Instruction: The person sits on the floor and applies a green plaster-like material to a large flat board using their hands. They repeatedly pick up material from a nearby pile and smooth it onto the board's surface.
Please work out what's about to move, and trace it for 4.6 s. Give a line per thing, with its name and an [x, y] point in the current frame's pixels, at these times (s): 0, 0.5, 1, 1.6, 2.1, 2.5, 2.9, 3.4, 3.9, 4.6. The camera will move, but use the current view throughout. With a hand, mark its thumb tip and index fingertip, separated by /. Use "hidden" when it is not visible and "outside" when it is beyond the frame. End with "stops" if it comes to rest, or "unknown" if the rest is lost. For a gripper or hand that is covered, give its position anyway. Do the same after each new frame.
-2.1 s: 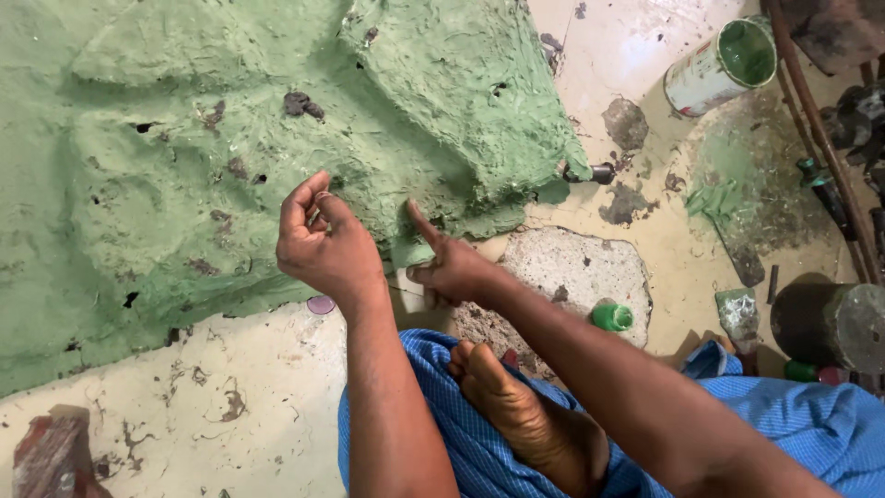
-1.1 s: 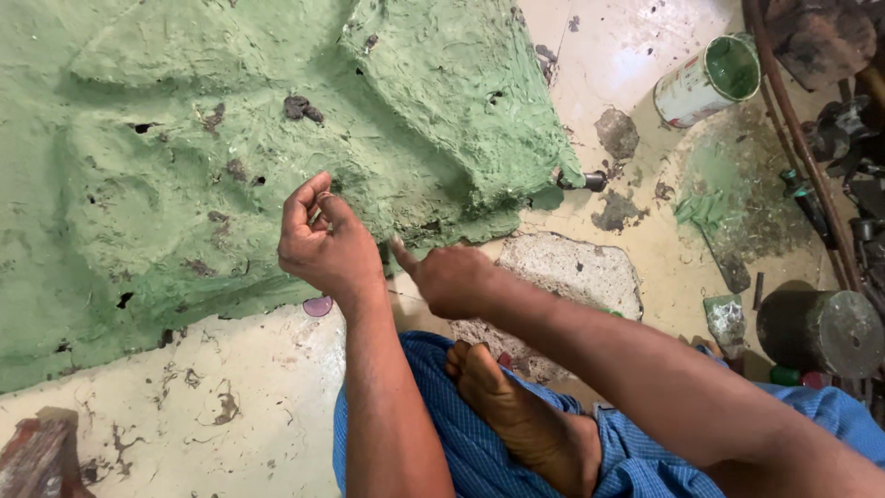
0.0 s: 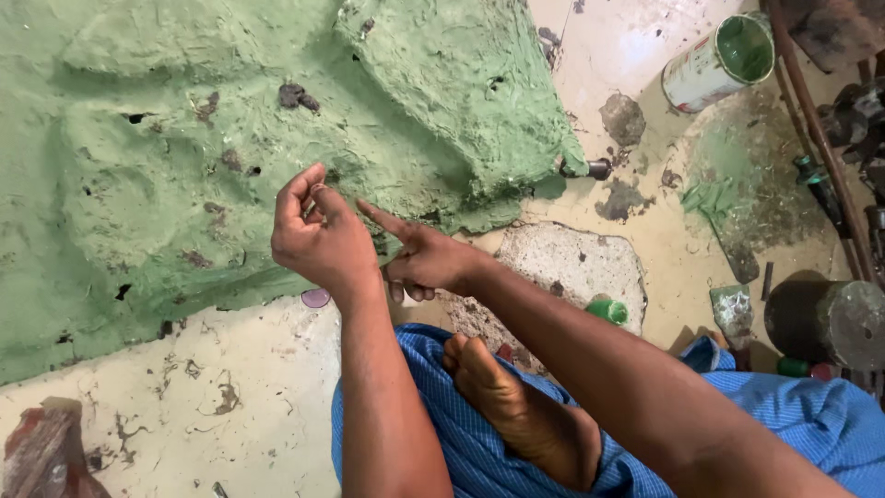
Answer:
dab of green putty: hidden hidden hidden [705, 212] [682, 203] [579, 192] [431, 220] hidden hidden hidden
left hand: [314, 195]/[317, 174] [316, 196]/[320, 176] [327, 207]/[330, 181] [326, 222]/[335, 192] [332, 211]/[339, 189] [321, 192]/[322, 174] [325, 189]/[325, 169] stops
right hand: [393, 285]/[368, 215] [407, 277]/[394, 209] [657, 218]/[667, 198] [677, 243]/[715, 207] [680, 253]/[689, 201] [584, 252]/[584, 193] [438, 281]/[431, 219] [458, 261]/[445, 217] [424, 276]/[410, 229] [496, 235]/[445, 203]

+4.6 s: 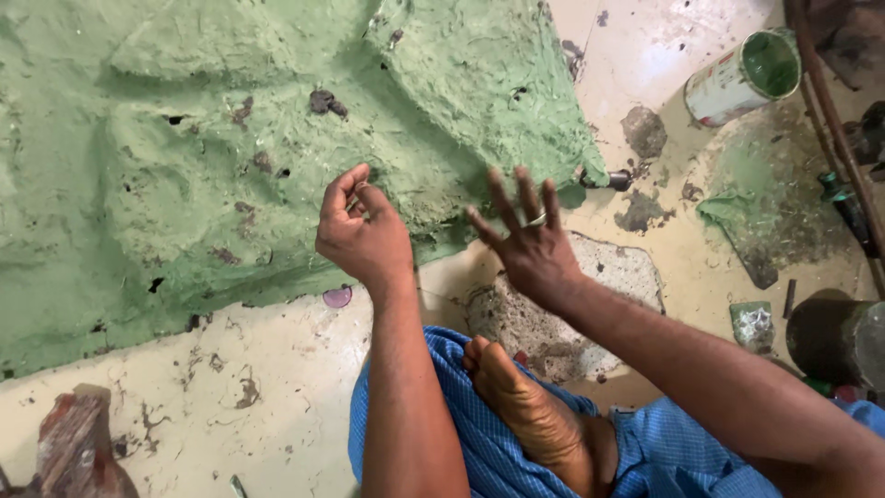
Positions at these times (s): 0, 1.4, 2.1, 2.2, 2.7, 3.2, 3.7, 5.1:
right hand: [522, 236]/[472, 203] [473, 273]/[435, 236] [532, 257]/[495, 219] [552, 250]/[512, 210] [596, 243]/[554, 198] [579, 225]/[545, 190] [594, 229]/[562, 190] [578, 218]/[546, 179]

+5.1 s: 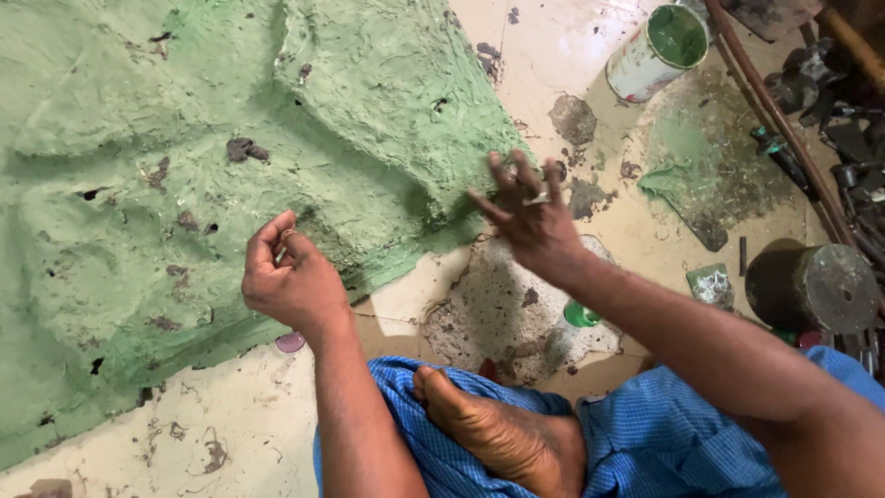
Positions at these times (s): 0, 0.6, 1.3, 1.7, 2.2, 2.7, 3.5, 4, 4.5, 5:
right hand: [511, 224]/[472, 192] [529, 223]/[500, 184] [537, 230]/[492, 204] [534, 232]/[483, 197] [531, 227]/[504, 189] [531, 228]/[500, 192] [531, 245]/[472, 207] [655, 211]/[690, 177] [668, 193]/[664, 160] [664, 208]/[651, 177]

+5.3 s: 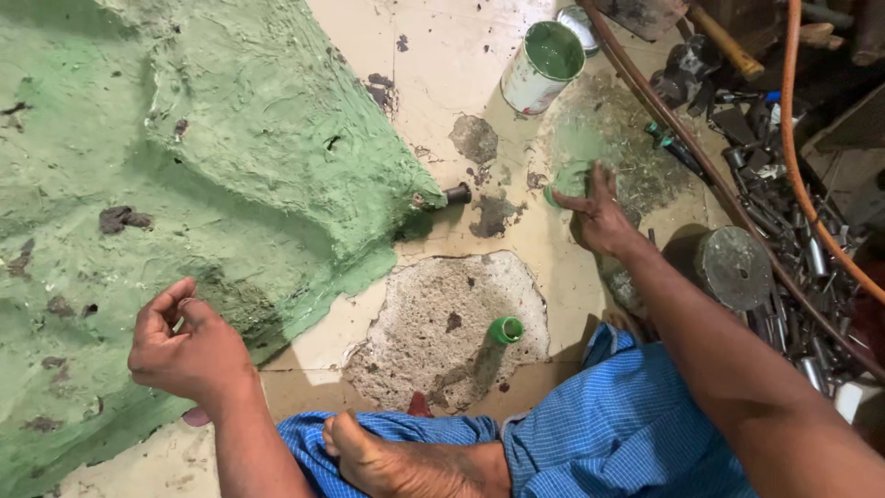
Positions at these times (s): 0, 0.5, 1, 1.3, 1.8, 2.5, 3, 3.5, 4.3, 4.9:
dab of green putty: [550, 196] [441, 208] [389, 219] hidden hidden hidden hidden hidden hidden hidden
right hand: [582, 218]/[554, 199] [465, 255]/[445, 205] [392, 277]/[384, 220] [402, 273]/[393, 221] [385, 292]/[381, 234] [445, 239]/[401, 214] [436, 274]/[412, 236] [428, 269]/[406, 240] [427, 270]/[412, 227] [427, 268]/[410, 230]

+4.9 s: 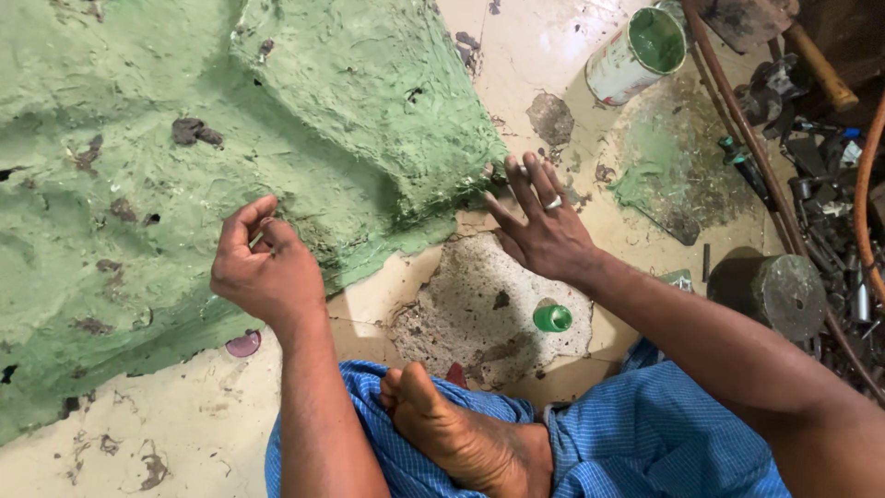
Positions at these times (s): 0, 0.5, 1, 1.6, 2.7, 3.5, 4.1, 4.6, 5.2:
right hand: [493, 236]/[485, 194] [520, 188]/[485, 169] [529, 211]/[491, 181] [521, 225]/[492, 194] [522, 219]/[486, 189] [530, 205]/[488, 171] [506, 225]/[478, 195] [509, 217]/[479, 190] [517, 212]/[483, 188]

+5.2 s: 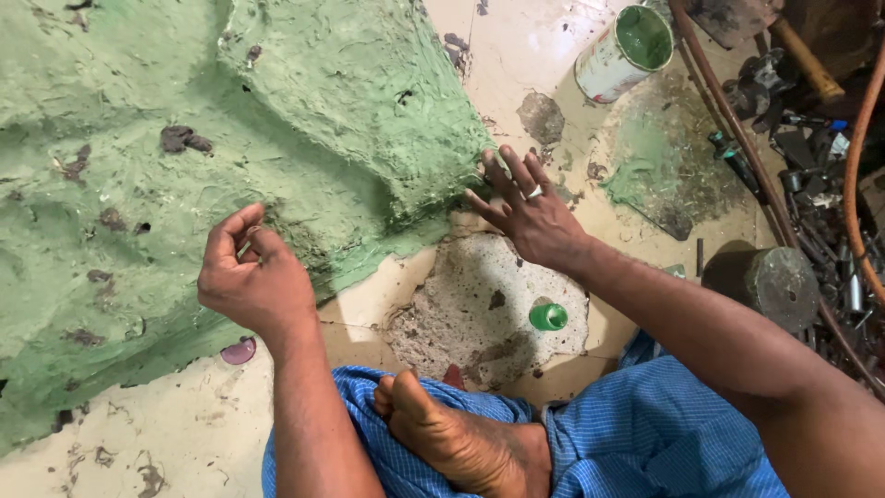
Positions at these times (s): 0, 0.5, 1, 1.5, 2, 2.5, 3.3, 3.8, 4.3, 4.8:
right hand: [507, 215]/[472, 192] [513, 220]/[477, 197] [527, 218]/[482, 195] [538, 221]/[505, 194] [639, 219]/[634, 187] [629, 233]/[623, 204] [518, 223]/[486, 191] [519, 224]/[488, 191] [516, 233]/[488, 199] [527, 234]/[493, 203]

